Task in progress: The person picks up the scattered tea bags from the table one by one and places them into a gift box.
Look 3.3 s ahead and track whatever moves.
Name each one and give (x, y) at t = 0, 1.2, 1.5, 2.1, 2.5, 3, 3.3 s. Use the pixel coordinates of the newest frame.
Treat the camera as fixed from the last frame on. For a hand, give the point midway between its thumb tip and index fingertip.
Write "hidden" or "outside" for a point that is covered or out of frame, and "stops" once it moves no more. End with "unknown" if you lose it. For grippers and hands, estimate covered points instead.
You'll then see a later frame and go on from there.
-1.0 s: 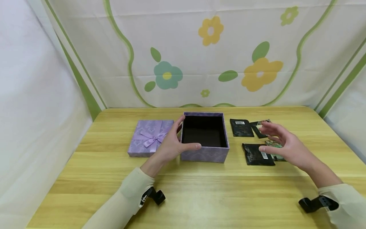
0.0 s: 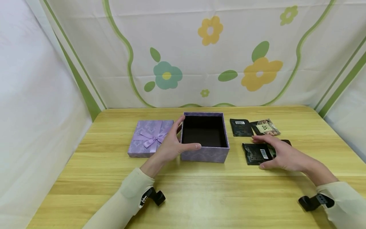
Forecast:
black tea bag with barcode: (258, 154) (258, 155) (257, 154) (258, 149) (258, 145) (258, 137) (258, 133)
right hand: (255, 152) (257, 156) (256, 155) (257, 152) (258, 145) (259, 138) (259, 134)

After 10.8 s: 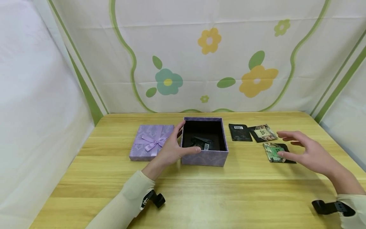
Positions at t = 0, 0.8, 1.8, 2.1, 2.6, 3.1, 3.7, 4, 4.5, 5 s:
green-labelled tea bag: (278, 153) (278, 153) (278, 152) (278, 153) (278, 152) (275, 148) (267, 142) (263, 138) (256, 132) (250, 129)
right hand: (281, 143) (280, 151) (278, 153) (278, 154) (278, 153) (275, 148) (267, 143) (262, 139) (256, 134) (248, 131)

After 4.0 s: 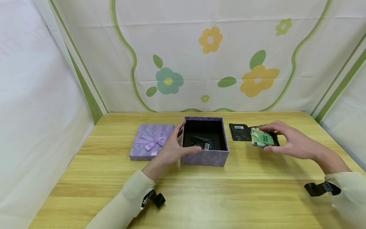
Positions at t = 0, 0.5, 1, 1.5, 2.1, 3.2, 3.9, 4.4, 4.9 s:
green-labelled tea bag: (264, 138) (258, 133) (251, 129) (237, 128) (223, 128) (205, 135) (203, 138) (202, 143) (202, 143)
right hand: (263, 139) (256, 134) (249, 130) (236, 128) (221, 128) (202, 135) (201, 139) (201, 134) (215, 127)

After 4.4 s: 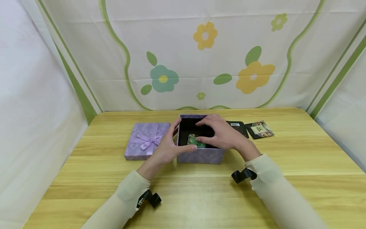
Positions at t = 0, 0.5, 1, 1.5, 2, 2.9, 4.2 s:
right hand: (196, 133) (211, 125) (239, 116) (254, 116) (260, 123) (260, 129) (259, 127)

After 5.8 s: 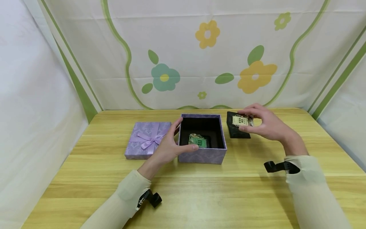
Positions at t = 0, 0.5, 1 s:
cream-labelled tea bag: (240, 120) (233, 119) (219, 124)
right hand: (240, 120) (234, 120) (220, 124)

